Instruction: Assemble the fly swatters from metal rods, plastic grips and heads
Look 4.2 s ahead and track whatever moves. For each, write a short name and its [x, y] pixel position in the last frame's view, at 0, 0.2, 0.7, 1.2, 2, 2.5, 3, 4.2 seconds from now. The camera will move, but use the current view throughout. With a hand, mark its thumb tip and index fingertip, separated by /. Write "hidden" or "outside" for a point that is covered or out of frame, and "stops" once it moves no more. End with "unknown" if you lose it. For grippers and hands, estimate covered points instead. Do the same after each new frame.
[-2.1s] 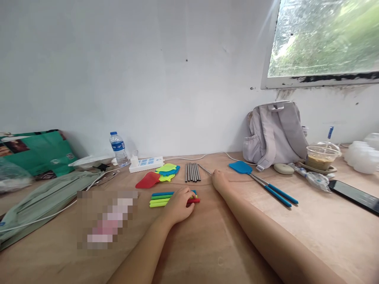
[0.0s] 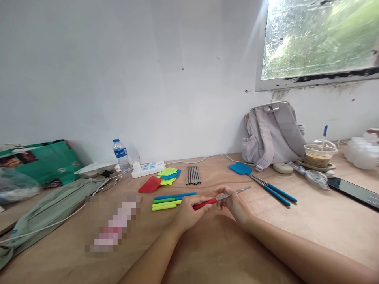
red plastic grip: [204, 204] [207, 207] [221, 222] [241, 203] [228, 200] [239, 196] [252, 191] [248, 191]
metal rod: [233, 193] [235, 198] [240, 189] [242, 179] [212, 195] [217, 180] [215, 195] [214, 205]
red swatter head: [150, 185] [150, 185] [150, 185] [152, 182] [155, 176] [180, 181] [188, 221] [191, 231]
left hand: [210, 205]/[212, 200] [213, 208]/[217, 205] [185, 189]/[189, 195] [158, 189]/[160, 190] [160, 184]/[157, 180] [182, 181]/[174, 178] [197, 196]/[192, 202] [205, 211]/[202, 215]
right hand: [226, 187]/[216, 193] [223, 192]/[213, 200] [227, 190]/[226, 205] [231, 186]/[240, 193] [220, 202]/[222, 200] [224, 186]/[219, 185] [219, 198]/[209, 194] [219, 207]/[210, 205]

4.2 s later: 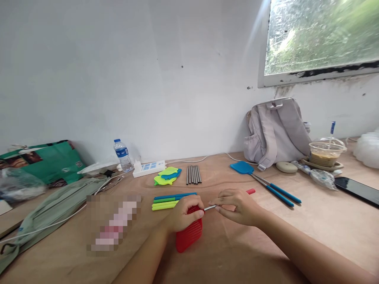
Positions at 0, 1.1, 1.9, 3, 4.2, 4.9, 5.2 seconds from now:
red plastic grip: [249, 192] [250, 195] hidden [285, 186] stops
metal rod: [213, 207] [214, 210] [256, 167] [261, 174] stops
red swatter head: [189, 233] [188, 234] [248, 162] [241, 165] stops
lime plastic grip: [188, 200] [188, 200] [188, 200] [191, 201] [193, 204] [205, 204] [213, 209]
metal rod: [200, 174] [200, 174] [200, 174] [200, 174] [209, 177] [234, 181] [229, 176]
left hand: [205, 212]/[201, 216] [209, 215]/[201, 217] [178, 187]/[179, 186] [184, 201]/[189, 200] [190, 205]/[194, 204] [207, 198]/[211, 193] [214, 203]/[216, 202]
right hand: [219, 208]/[209, 206] [213, 212]/[218, 211] [260, 171]/[258, 172] [218, 188]/[213, 185] [219, 183]/[216, 185] [220, 189]/[219, 192] [216, 194]/[215, 198]

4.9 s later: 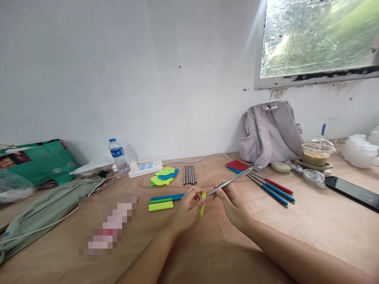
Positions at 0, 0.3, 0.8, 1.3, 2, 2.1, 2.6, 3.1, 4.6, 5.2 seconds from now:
lime plastic grip: [203, 204] [210, 209] [210, 210] [211, 210] [222, 210] hidden hidden hidden [234, 188] [235, 192]
metal rod: [231, 181] [226, 176] [209, 180] [213, 179] [214, 175] [207, 176] [216, 173] [218, 174] [216, 184] [221, 189]
lime swatter head: [165, 171] [165, 171] [165, 171] [169, 170] [169, 172] [172, 170] [181, 185] [175, 170] [176, 176] [180, 178]
left hand: [204, 198]/[208, 193] [212, 203]/[213, 202] [183, 189]/[184, 189] [166, 177]/[167, 170] [164, 174]/[168, 174] [167, 169]/[170, 169] [196, 167]/[190, 172] [193, 177]/[191, 179] [202, 184]/[199, 187] [207, 186]/[205, 189]
right hand: [218, 189]/[216, 192] [213, 194]/[212, 197] [209, 200]/[211, 206] [211, 199]/[210, 206] [215, 193]/[214, 203] [214, 193]/[214, 201] [229, 183]/[223, 178] [230, 179]/[229, 183] [228, 189]/[227, 190] [230, 198]/[230, 192]

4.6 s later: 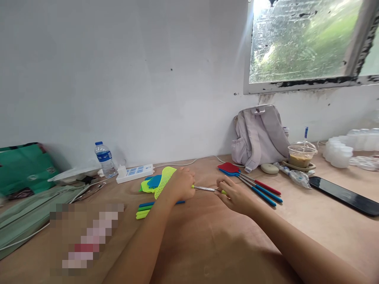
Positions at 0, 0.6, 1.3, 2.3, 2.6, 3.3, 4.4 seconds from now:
lime plastic grip: [224, 192] [226, 196] [219, 205] [246, 181] [251, 176] [263, 183] [263, 183]
metal rod: [206, 189] [211, 193] [204, 201] [246, 171] [243, 170] [245, 172] [245, 172]
lime swatter head: [166, 181] [169, 183] [162, 189] [230, 164] stops
blue swatter head: [154, 181] [154, 181] [154, 181] [154, 181] [154, 181] [160, 179] [204, 189]
left hand: [192, 188]/[190, 191] [198, 190]/[196, 193] [192, 198]/[191, 201] [145, 186]/[148, 180] [148, 188]/[153, 181] [144, 191]/[155, 183] [199, 205]/[190, 197]
right hand: [218, 192]/[218, 194] [221, 201]/[221, 195] [220, 213]/[215, 207] [257, 176]/[252, 175] [246, 174]/[244, 175] [228, 187]/[224, 188] [205, 210]/[200, 196]

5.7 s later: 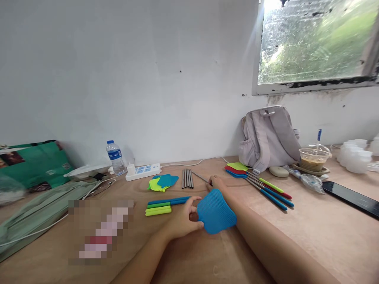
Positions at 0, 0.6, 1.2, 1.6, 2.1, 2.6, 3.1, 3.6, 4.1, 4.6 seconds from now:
blue swatter head: [216, 211] [220, 218] [220, 218] [220, 218] [220, 218] [220, 218] [220, 218] [220, 218] [221, 213] [216, 199]
metal rod: [201, 178] [215, 187] [240, 185] [233, 194] [239, 202] [238, 205] [241, 208] [251, 209] [252, 202] [256, 197]
blue plastic grip: [179, 202] [187, 201] [190, 204] [196, 205] [202, 206] [203, 207] [210, 212] [211, 201] [227, 186] [230, 181]
left hand: [204, 225]/[204, 201] [182, 203]/[186, 201] [188, 206]/[194, 203] [196, 207]/[199, 206] [202, 209]/[206, 204] [202, 211]/[208, 203] [210, 219]/[211, 207] [200, 215]/[203, 198] [206, 225]/[207, 220] [201, 210]/[208, 203]
right hand: [206, 184]/[208, 183] [228, 191]/[225, 193] [225, 191]/[226, 192] [219, 199]/[218, 199] [217, 206]/[219, 203] [217, 205]/[218, 205] [221, 199]/[215, 204] [227, 193]/[220, 205] [228, 190]/[231, 186] [231, 183]/[238, 181]

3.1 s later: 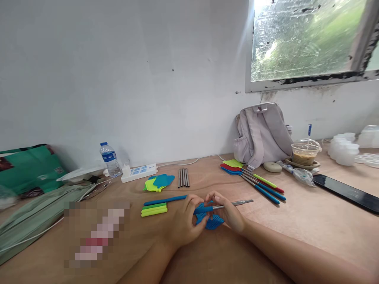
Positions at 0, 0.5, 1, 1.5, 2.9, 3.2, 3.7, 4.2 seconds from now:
blue swatter head: [211, 219] [211, 219] [214, 211] [209, 197] [159, 184] [161, 183] [165, 182] [166, 178]
metal rod: [233, 204] [243, 205] [245, 198] [249, 193] [191, 199] stops
blue plastic grip: [204, 210] [205, 199] [221, 184] [223, 178] [212, 213] stops
left hand: [204, 217]/[205, 204] [195, 213]/[197, 197] [201, 222]/[202, 218] [196, 208]/[203, 201] [176, 188]/[173, 188] [175, 190]/[175, 188] [179, 190]/[180, 189] [183, 188]/[182, 188]
right hand: [215, 197]/[209, 202] [220, 190]/[214, 202] [223, 187]/[225, 183] [224, 181]/[232, 178] [208, 212]/[202, 211] [208, 212]/[200, 209] [206, 214]/[202, 215] [205, 212]/[202, 216]

